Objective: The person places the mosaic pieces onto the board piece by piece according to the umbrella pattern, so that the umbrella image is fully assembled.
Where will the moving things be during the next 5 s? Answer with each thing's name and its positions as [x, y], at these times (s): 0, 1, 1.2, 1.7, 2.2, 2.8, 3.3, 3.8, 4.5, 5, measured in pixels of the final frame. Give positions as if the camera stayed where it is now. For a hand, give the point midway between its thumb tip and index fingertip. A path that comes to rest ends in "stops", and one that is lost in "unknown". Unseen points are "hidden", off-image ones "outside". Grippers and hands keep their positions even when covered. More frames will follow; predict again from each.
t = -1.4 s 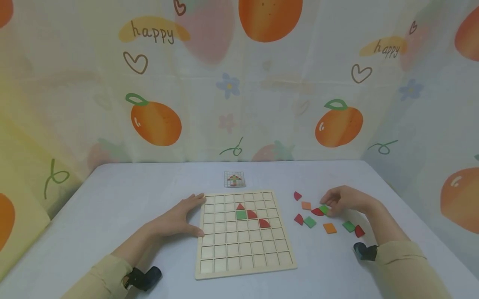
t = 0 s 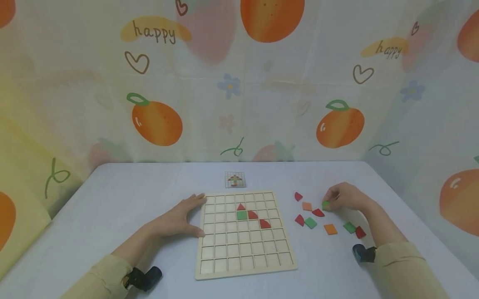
bright green square tile: [326, 205] [290, 198] [282, 200] [264, 208] [254, 218] [254, 224] stops
right hand: [319, 205] [285, 194] [278, 197] [260, 205] [250, 214] [249, 219] [248, 219] [247, 218] [252, 211] [264, 201]

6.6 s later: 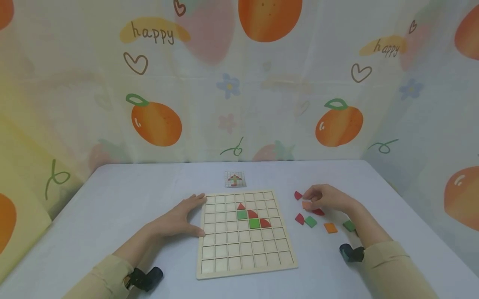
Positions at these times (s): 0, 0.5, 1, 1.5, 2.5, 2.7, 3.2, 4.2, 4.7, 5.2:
salmon-orange square tile: [307, 205] [307, 205] [308, 202] [305, 198] [269, 200] [261, 202] [250, 209] [243, 223] stops
right hand: [298, 204] [299, 205] [301, 202] [298, 195] [262, 198] [255, 199] [243, 207] [240, 219] [240, 218] [243, 208]

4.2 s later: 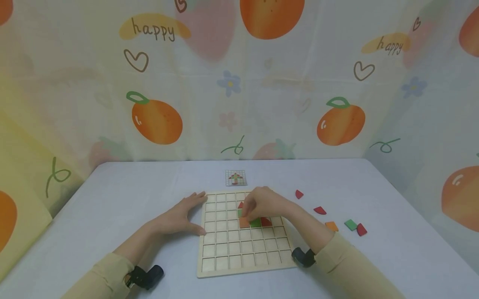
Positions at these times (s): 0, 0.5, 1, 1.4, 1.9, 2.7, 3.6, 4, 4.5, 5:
green square tile: [311, 220] [311, 220] [311, 220] [311, 220] [311, 220] [311, 220] [311, 220] [311, 219] [311, 217] [303, 211]
right hand: [240, 218] [240, 217] [243, 207] [256, 201] [278, 201] [302, 211] [304, 220] [305, 220] [305, 216] [298, 209]

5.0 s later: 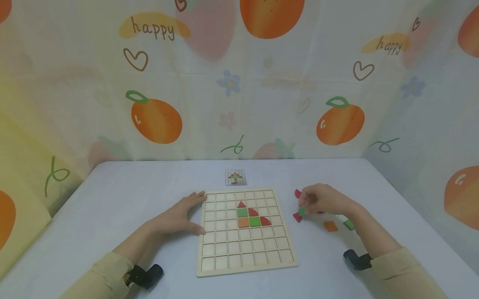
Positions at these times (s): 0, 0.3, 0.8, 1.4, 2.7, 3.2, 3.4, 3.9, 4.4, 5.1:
green square tile: [302, 211] [290, 207] [270, 205] [244, 200] [233, 223] stops
right hand: [298, 209] [287, 205] [266, 203] [240, 197] [228, 218] [227, 218] [226, 216] [228, 210] [247, 194] [285, 184]

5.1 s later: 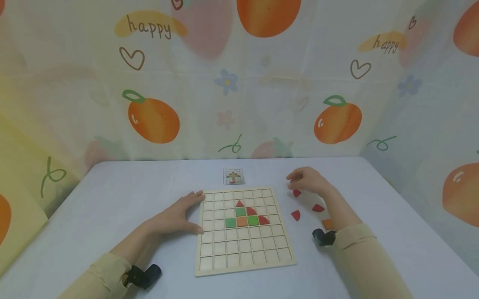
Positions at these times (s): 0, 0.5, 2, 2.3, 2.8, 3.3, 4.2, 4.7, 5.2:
red quarter-circle tile: [296, 193] [296, 192] [294, 188] [286, 182] [266, 182] [245, 190] [231, 212] stops
right hand: [283, 182] [287, 189] [287, 186] [279, 180] [263, 178] [242, 186] [225, 207] [225, 209] [224, 205]

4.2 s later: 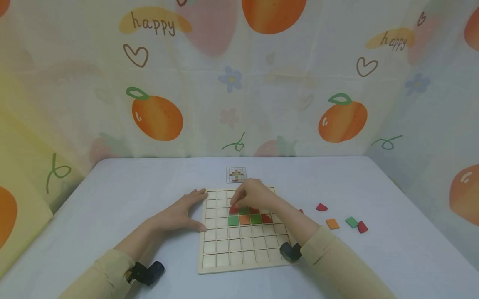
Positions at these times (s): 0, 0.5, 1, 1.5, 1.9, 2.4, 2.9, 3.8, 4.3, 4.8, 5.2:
red quarter-circle tile: [322, 208] [322, 208] [322, 208] [322, 208] [322, 208] [322, 208] [322, 208] [321, 207] [321, 207] [318, 203] [309, 199]
right hand: [228, 205] [228, 207] [227, 203] [240, 192] [259, 190] [287, 193] [306, 198] [315, 207] [316, 207] [311, 206] [299, 198]

